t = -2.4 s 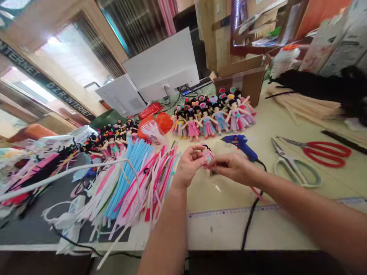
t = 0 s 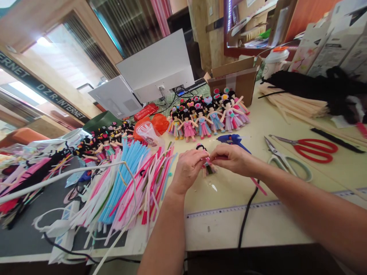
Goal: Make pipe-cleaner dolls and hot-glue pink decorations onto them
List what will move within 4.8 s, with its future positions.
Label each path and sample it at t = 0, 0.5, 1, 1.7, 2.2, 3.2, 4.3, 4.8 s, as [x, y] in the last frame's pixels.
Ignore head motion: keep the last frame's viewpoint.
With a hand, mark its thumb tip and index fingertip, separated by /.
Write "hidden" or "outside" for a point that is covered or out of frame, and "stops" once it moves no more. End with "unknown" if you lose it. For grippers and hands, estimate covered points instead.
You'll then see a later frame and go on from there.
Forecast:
pink pipe cleaner: [208, 160] [208, 161] [208, 161] [205, 156] [206, 152] [206, 156] [208, 155] [209, 156]
left hand: [208, 160]/[211, 157] [207, 161]/[210, 160] [206, 160]/[209, 161] [201, 156]/[203, 160] [201, 153]/[203, 153] [206, 155]/[203, 157] [208, 153]/[205, 158] [210, 156]/[205, 163]
right hand: [210, 162]/[210, 166] [210, 163]/[209, 165] [210, 162]/[211, 166] [209, 159]/[205, 161] [210, 155]/[205, 156] [210, 157]/[202, 158] [212, 156]/[210, 159] [213, 156]/[211, 158]

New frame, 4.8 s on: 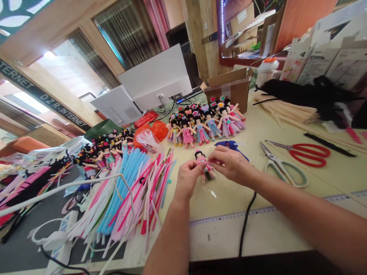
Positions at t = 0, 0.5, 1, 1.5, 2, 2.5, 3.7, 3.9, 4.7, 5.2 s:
left hand: [208, 163]/[203, 169] [209, 160]/[204, 169] [212, 158]/[207, 169] [204, 157]/[207, 161] [211, 164]/[209, 168] [207, 160]/[205, 164] [209, 163]/[202, 159] [211, 163]/[203, 161] stops
right hand: [211, 162]/[209, 165] [211, 159]/[208, 163] [213, 158]/[213, 162] [212, 157]/[211, 160] [209, 161]/[208, 162] [205, 159]/[209, 161] [206, 160]/[206, 157] [206, 161]/[204, 156] stops

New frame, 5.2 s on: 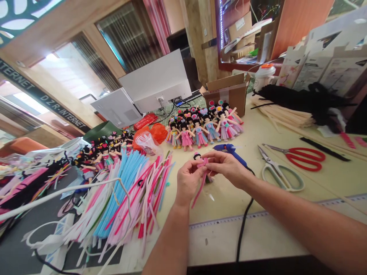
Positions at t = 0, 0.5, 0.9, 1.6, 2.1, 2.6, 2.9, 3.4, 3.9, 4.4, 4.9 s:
pink pipe cleaner: [205, 164] [207, 163] [206, 162] [204, 165] [204, 169] stops
left hand: [208, 167]/[204, 165] [211, 168]/[205, 161] [210, 166]/[206, 165] [206, 163]/[204, 169] [205, 163]/[203, 166] [205, 165]/[205, 171] [207, 168]/[206, 173] [205, 165]/[206, 172] [207, 161]/[204, 171] [208, 162]/[206, 171] [201, 161]/[200, 160]
right hand: [203, 167]/[201, 159] [205, 163]/[204, 156] [205, 164]/[204, 156] [204, 163]/[203, 162] [203, 167]/[203, 167] [207, 167]/[205, 169] [208, 167]/[205, 170] [207, 165]/[204, 170] [207, 165]/[204, 167] [208, 164]/[206, 168] [205, 163]/[207, 162]

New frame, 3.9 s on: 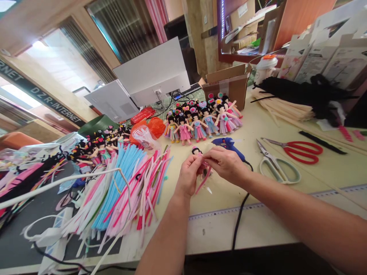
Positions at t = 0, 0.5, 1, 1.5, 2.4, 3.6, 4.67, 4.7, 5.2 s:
left hand: [205, 155]/[202, 165] [206, 156]/[204, 165] [199, 155]/[198, 154] [204, 163]/[204, 158] [199, 162]/[202, 163] [197, 160]/[200, 161] [202, 158]/[202, 157] [203, 158]/[202, 157] [208, 157]/[204, 157]

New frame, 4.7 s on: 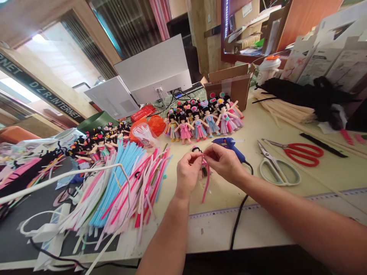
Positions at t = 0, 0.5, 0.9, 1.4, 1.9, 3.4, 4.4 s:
right hand: [205, 158]/[206, 159] [210, 157]/[209, 158] [201, 155]/[204, 158] [201, 156]/[205, 157] [199, 160]/[205, 159] [201, 159]/[201, 152] [202, 159]/[196, 151]

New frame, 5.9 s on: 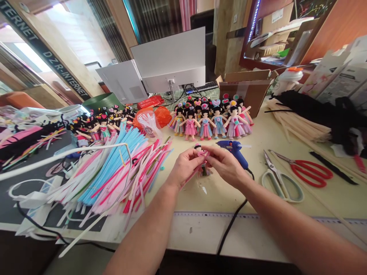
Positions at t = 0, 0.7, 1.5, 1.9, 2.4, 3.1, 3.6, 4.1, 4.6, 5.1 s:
right hand: [204, 157]/[199, 149] [207, 157]/[201, 154] stops

